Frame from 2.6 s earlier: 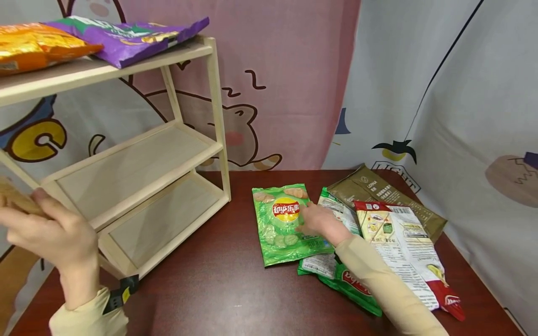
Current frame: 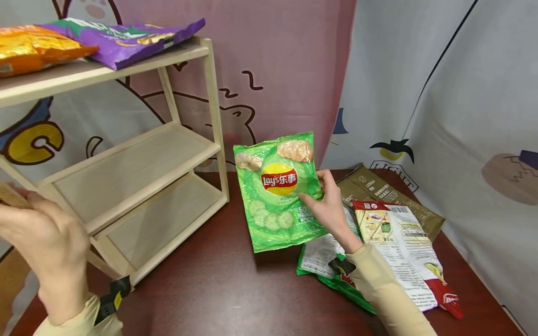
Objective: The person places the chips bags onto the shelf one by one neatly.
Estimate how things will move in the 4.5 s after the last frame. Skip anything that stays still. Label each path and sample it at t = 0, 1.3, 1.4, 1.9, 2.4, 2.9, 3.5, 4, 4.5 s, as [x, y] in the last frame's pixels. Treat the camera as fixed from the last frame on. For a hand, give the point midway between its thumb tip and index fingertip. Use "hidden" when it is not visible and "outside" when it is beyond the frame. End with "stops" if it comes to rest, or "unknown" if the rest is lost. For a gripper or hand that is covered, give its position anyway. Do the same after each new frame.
green Lay's chips bag: [281, 193] [148, 173] [134, 174] [112, 183] [112, 190] [115, 188] [106, 181] stops
left hand: [2, 187] [7, 187] [7, 187] [5, 189] [4, 189] [6, 186] [9, 186] [18, 182] [23, 185]
right hand: [310, 186] [183, 153] [171, 151] [143, 150] [141, 186] [150, 217] [139, 205] [136, 206] [145, 207]

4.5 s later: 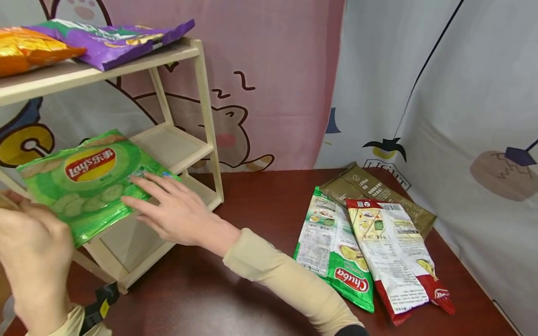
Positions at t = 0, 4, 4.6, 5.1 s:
red and white Chuba cassava chips bag: [392, 252] [352, 220] [328, 194] [334, 192]
left hand: [10, 188] outside stops
right hand: [136, 208] [350, 176] [353, 164] [374, 179]

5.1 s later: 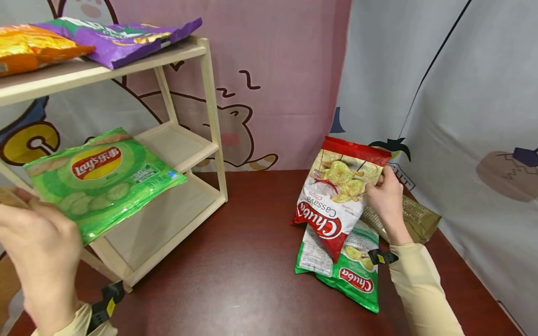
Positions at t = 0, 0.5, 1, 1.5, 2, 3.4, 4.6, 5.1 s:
red and white Chuba cassava chips bag: [339, 192] [341, 198] [342, 203] [342, 202] [338, 203] [317, 215] [305, 220] [303, 222]

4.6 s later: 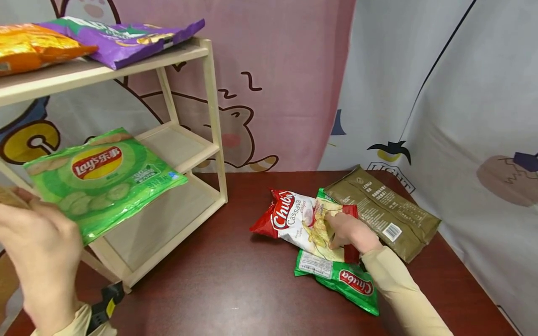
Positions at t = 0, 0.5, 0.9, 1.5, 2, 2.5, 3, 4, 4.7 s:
red and white Chuba cassava chips bag: [305, 222] [303, 224] [293, 239] [293, 240] [288, 236] [283, 223] [276, 206] [217, 171] [175, 148]
right hand: [336, 237] [341, 234] [315, 238] [302, 213] [298, 208] [298, 194] [301, 179] [246, 132] [198, 108]

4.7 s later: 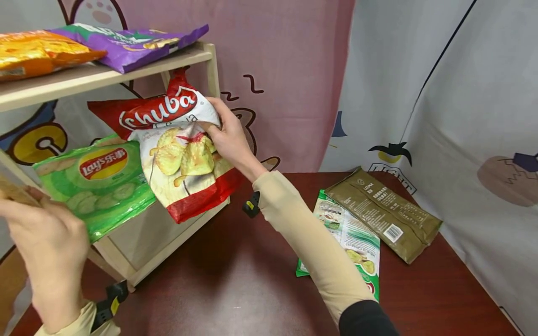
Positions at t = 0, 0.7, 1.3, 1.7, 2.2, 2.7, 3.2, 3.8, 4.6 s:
red and white Chuba cassava chips bag: [179, 149] [168, 153] [160, 156] [162, 154] [153, 154] [158, 150] stops
right hand: [202, 110] [197, 132] [153, 184] [162, 172] [175, 169] [193, 165] [201, 163] [199, 161] [207, 175]

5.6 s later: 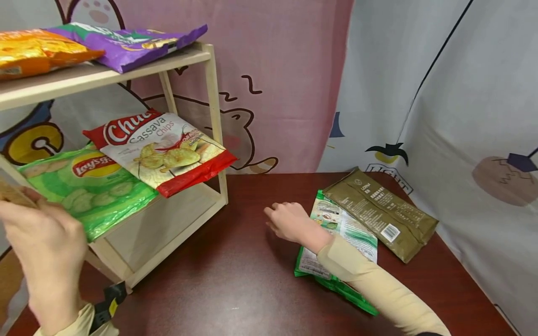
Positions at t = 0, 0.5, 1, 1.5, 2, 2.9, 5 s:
green and white Chuba cassava chips bag: [340, 248] [340, 248] [332, 245] [324, 242] [304, 233] [285, 200] [283, 238]
right hand: [274, 219] [310, 273] unknown

